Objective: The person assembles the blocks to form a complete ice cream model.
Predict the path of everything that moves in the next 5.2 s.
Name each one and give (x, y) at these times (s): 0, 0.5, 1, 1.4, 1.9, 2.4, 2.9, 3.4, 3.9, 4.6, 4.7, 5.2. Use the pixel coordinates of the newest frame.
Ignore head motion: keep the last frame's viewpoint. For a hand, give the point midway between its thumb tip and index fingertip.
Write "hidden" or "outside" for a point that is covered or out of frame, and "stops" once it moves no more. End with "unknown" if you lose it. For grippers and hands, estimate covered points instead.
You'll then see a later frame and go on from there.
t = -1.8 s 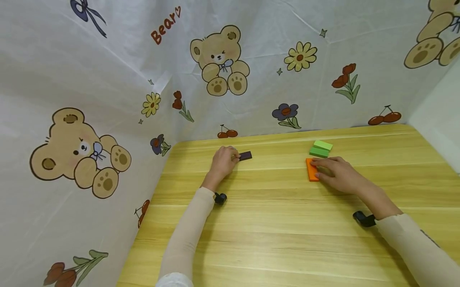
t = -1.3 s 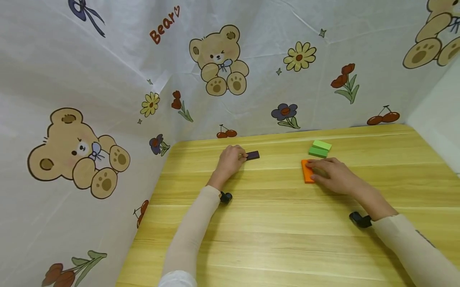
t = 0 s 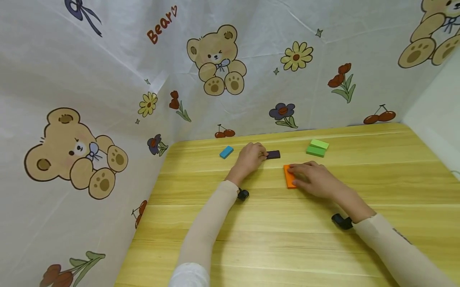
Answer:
dark purple block: (272, 155) (279, 155) (280, 155) (279, 155) (279, 155) (279, 155) (280, 159) (282, 163) stops
left hand: (270, 157) (277, 157) (277, 157) (277, 157) (277, 157) (277, 158) (278, 162) (279, 167) (283, 170) (291, 171) stops
right hand: (294, 176) (290, 179) (288, 180) (289, 160) (288, 154) (290, 155) (291, 160) (292, 164) (292, 166) (292, 166) (292, 167) (315, 154)

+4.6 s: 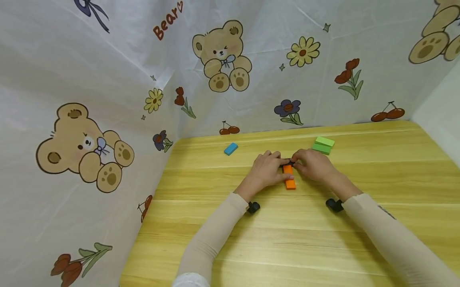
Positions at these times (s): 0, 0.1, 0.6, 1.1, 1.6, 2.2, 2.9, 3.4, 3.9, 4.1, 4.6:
green block: (321, 148) (321, 148) (321, 148) (320, 148) (313, 148) (293, 149) (283, 150) (283, 151) (284, 153) stops
right hand: (297, 164) (297, 164) (321, 152) (331, 151) (323, 151) (303, 151) (292, 152) (293, 152) (294, 155) stops

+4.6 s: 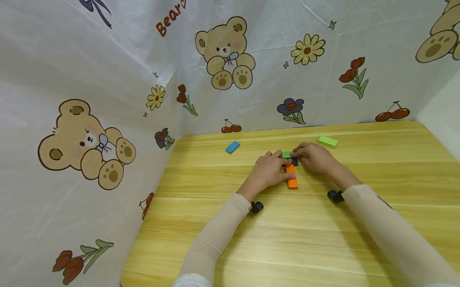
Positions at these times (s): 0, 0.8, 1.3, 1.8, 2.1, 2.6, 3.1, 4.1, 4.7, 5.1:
lime green block: (328, 141) (328, 141) (327, 141) (327, 141) (327, 141) (322, 142) (310, 142) (288, 143) stops
right hand: (298, 157) (299, 157) (319, 145) (338, 142) (338, 142) (333, 142) (320, 141) (297, 142) stops

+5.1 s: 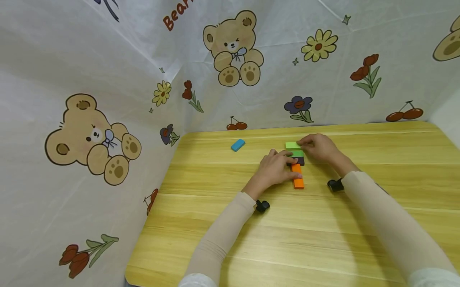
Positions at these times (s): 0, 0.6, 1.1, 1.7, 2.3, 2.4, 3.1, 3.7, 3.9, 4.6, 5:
blue block: (238, 145) (238, 145) (238, 145) (238, 145) (238, 145) (238, 145) (239, 145) (239, 145) (239, 145) (258, 141) (267, 138)
left hand: (304, 169) (305, 169) (304, 168) (305, 169) (293, 161) (284, 156) (239, 144) (240, 146) (241, 146) (258, 143) (267, 139)
right hand: (303, 145) (303, 148) (301, 157) (300, 160) stops

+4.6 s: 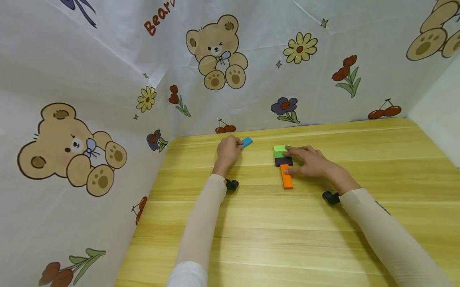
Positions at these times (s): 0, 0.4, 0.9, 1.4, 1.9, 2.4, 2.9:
blue block: (246, 143) (254, 139) (265, 138) (278, 137) (282, 137) (282, 140) (282, 142)
left hand: (246, 145) (255, 141) (266, 139) (277, 138) (281, 138) (281, 141) (280, 142)

